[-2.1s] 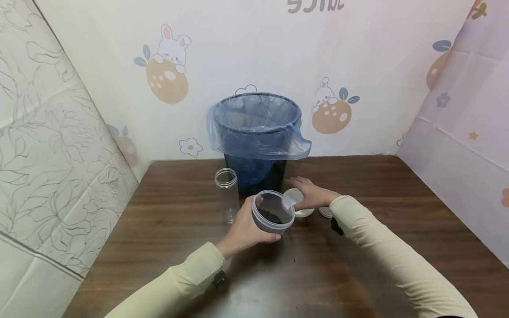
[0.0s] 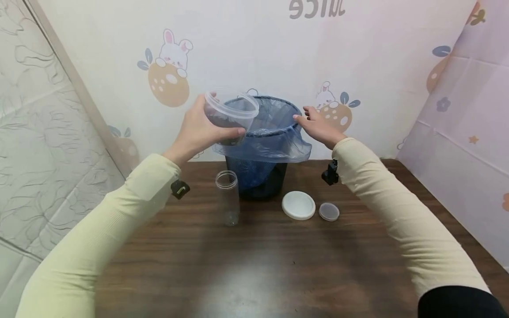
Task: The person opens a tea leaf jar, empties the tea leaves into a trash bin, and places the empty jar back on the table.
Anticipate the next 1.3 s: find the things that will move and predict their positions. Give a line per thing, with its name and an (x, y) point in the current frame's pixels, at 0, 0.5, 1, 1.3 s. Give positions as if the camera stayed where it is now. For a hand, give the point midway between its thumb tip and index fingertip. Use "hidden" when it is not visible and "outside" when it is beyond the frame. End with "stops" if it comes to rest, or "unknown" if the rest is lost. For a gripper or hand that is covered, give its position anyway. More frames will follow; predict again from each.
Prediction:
wide clear plastic tea jar: (230, 117) (231, 99) (238, 100) (242, 103)
left hand: (238, 111) (239, 94) (243, 96) (248, 99)

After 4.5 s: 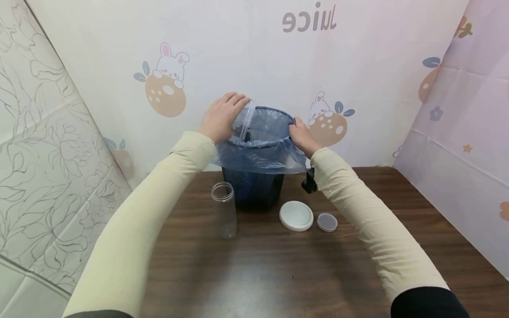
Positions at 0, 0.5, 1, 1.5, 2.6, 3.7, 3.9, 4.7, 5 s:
wide clear plastic tea jar: (241, 121) (244, 123) (244, 125) (243, 125) (246, 115) (249, 109) (253, 110) (257, 118) (260, 124)
left hand: (246, 111) (249, 112) (255, 112) (255, 110) (250, 114) (257, 105) (260, 104) (263, 111) (266, 119)
right hand: (302, 119) (302, 119) (302, 119) (302, 119) (302, 115) (280, 107) (276, 105) (278, 111) (281, 120)

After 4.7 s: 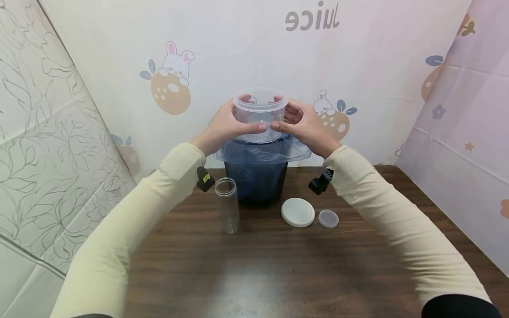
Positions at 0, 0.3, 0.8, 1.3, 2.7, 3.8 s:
wide clear plastic tea jar: (259, 115) (262, 121) (266, 145) (272, 174) (268, 215) (267, 221)
left hand: (266, 108) (268, 115) (272, 143) (276, 173) (271, 215) (271, 224)
right hand: (280, 109) (282, 116) (287, 143) (291, 172) (286, 216) (284, 222)

